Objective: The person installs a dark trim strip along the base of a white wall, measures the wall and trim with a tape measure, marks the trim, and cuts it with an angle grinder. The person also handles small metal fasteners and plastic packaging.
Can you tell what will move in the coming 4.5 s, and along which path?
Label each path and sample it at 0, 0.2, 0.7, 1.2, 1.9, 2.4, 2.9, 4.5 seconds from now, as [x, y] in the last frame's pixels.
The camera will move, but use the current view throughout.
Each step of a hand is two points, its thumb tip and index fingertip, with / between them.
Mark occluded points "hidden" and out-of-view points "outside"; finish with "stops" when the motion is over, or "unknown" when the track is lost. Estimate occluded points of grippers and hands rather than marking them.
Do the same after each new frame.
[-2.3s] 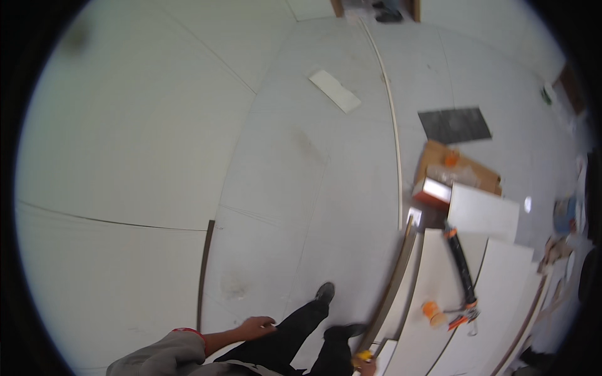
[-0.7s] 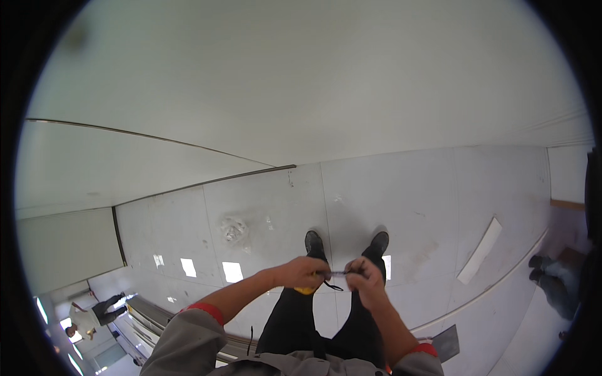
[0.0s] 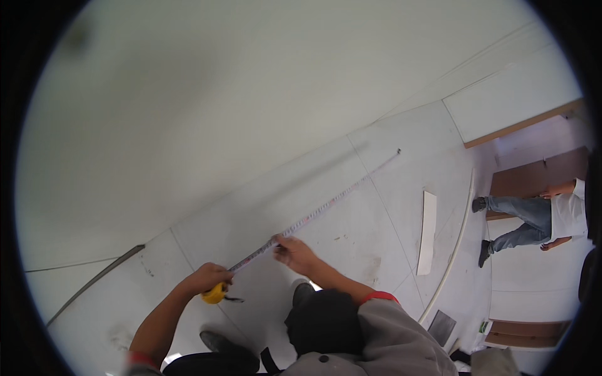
yellow tape measure: [214, 293] [177, 290] [218, 268] [151, 314] [148, 298] [130, 301] [137, 285] [145, 263]
left hand: [231, 275]/[230, 283] [190, 275]/[184, 280] [236, 249]/[232, 259] [156, 298]/[156, 304] [155, 286]/[154, 289] [130, 285]/[130, 289] [141, 274]/[136, 283] [142, 262]/[140, 270]
right hand: [280, 234]/[278, 239] [304, 200]/[302, 207] [282, 216]/[280, 223] [343, 173]/[340, 177] [289, 191]/[286, 193] [292, 188]/[291, 188] [290, 188]/[288, 189] [286, 189]/[285, 190]

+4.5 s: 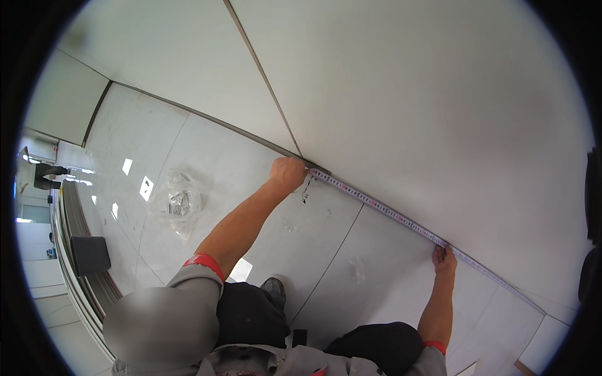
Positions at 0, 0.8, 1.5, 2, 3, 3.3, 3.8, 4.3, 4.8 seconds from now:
yellow tape measure: [301, 173] [300, 171] [301, 172] [302, 172] [301, 172] [302, 172] [302, 172] [302, 172] [269, 216]
left hand: [307, 172]/[296, 174] [306, 172]/[294, 175] [306, 173]/[294, 175] [305, 172]/[295, 174] [305, 173]/[294, 174] [306, 172]/[295, 175] [305, 172]/[295, 175] [305, 172]/[295, 175] [283, 223]/[266, 218]
right hand: [448, 245]/[445, 245] [447, 244]/[444, 244] [447, 244]/[443, 244] [447, 245]/[444, 244] [446, 244]/[444, 244] [447, 244]/[444, 244] [447, 245]/[444, 244] [447, 244]/[443, 244] [411, 273]/[402, 271]

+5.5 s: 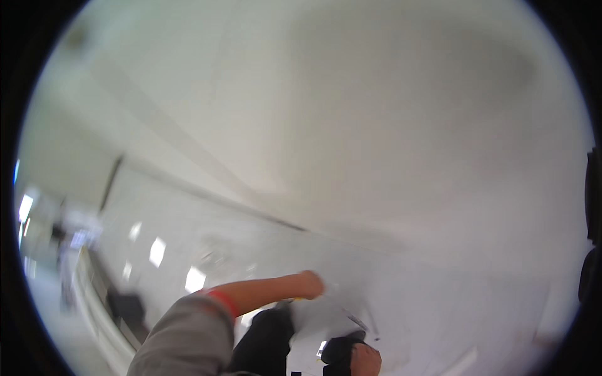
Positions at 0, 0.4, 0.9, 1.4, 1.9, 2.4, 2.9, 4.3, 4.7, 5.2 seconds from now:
yellow tape measure: [301, 297] [174, 344] outside [108, 331] [90, 286] [76, 256] [67, 241] [65, 221] [61, 233] [57, 243]
left hand: [311, 294]/[307, 294] [179, 342]/[178, 340] [156, 369]/[164, 375] [105, 323]/[109, 327] [90, 285]/[91, 286] [76, 254]/[78, 256] [67, 239]/[68, 241] [65, 221]/[65, 222] [61, 235]/[62, 235] [57, 246]/[58, 245]
right hand: [353, 351]/[358, 345] [306, 375]/[310, 371] [146, 272]/[152, 273] [123, 206]/[126, 206] [74, 200]/[77, 200] [49, 207]/[49, 208] [35, 190]/[34, 190] [64, 196]/[65, 196] [62, 208]/[63, 208] [58, 226]/[59, 226]

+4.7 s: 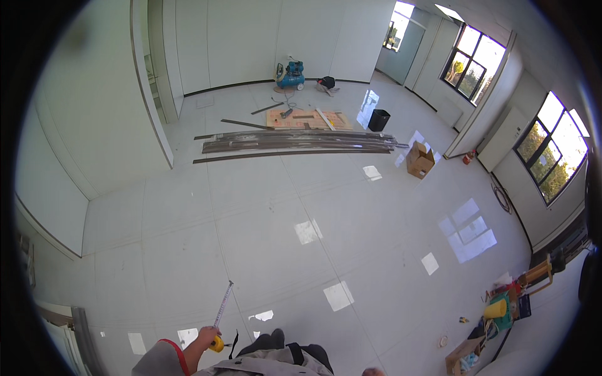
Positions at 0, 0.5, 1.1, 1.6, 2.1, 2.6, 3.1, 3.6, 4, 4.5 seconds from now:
yellow tape measure: [216, 344] [256, 233] [293, 136] [317, 135] [316, 134] [314, 133] [311, 94] [322, 85] [322, 71] [313, 55]
long dark brown trim strip: [293, 152] [293, 152] [293, 152] [293, 152] [303, 157] [318, 130] [340, 86] [346, 83] [335, 65] [313, 50]
left hand: [217, 330]/[219, 335] [255, 219]/[258, 226] [293, 131]/[295, 136] [317, 135]/[318, 138] [315, 135]/[313, 135] [312, 133]/[313, 136] [305, 91]/[313, 96] [319, 83]/[321, 84] [318, 69]/[321, 71] [306, 52]/[308, 54]
right hand: [364, 372]/[363, 372] [384, 220]/[383, 223] [371, 160]/[372, 164] [326, 141]/[326, 141] [317, 157]/[316, 156] [321, 128]/[322, 129] [335, 83]/[334, 82] [341, 67]/[340, 67] [342, 56]/[340, 58] [326, 40]/[325, 39]

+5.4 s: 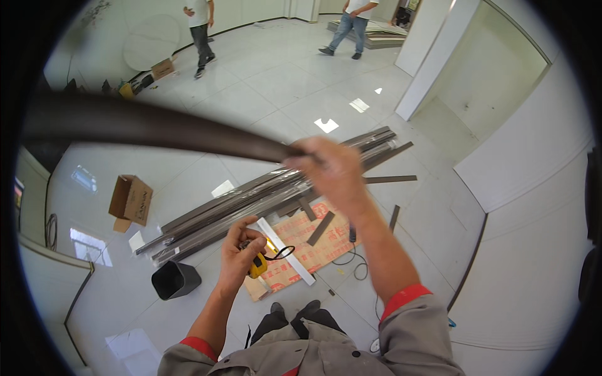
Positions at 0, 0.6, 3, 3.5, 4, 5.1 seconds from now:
yellow tape measure: [257, 265] [230, 327] [252, 303] [253, 301] [252, 305] [242, 315]
long dark brown trim strip: [273, 150] [225, 283] [214, 312] [213, 312] [220, 313] [240, 296]
left hand: [261, 241]/[255, 221] [215, 309]/[212, 306] [243, 299]/[247, 299] [242, 296]/[248, 297] [241, 301]/[244, 300] [235, 307]/[237, 308]
right hand: [288, 161]/[293, 147] [214, 315]/[211, 311] unknown

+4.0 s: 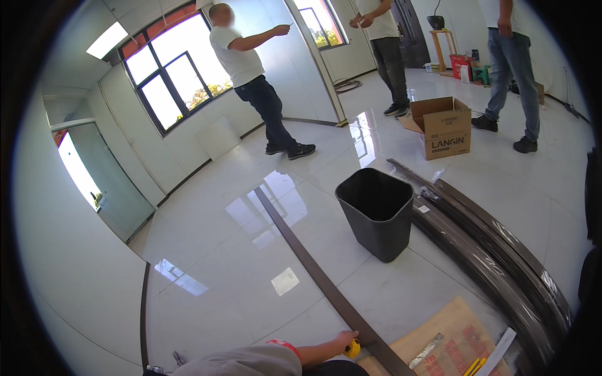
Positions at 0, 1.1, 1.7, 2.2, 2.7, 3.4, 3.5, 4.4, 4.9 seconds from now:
yellow tape measure: [352, 348] [331, 336] [409, 350] [395, 363] [396, 356] [392, 358] [392, 358] [390, 367] [410, 373]
long dark brown trim strip: [335, 296] [370, 337] [273, 237] stops
left hand: [359, 330]/[360, 335] [346, 324]/[344, 328] [404, 347]/[410, 341] [315, 238]/[316, 237] [364, 310]/[368, 315] [324, 265]/[329, 268] [320, 260]/[325, 263] [318, 268]/[320, 270] [358, 326]/[375, 312]
right hand: outside outside [401, 347]/[407, 338] outside [396, 363]/[396, 363] [390, 359]/[389, 360] [394, 363]/[393, 363] outside [413, 375]/outside

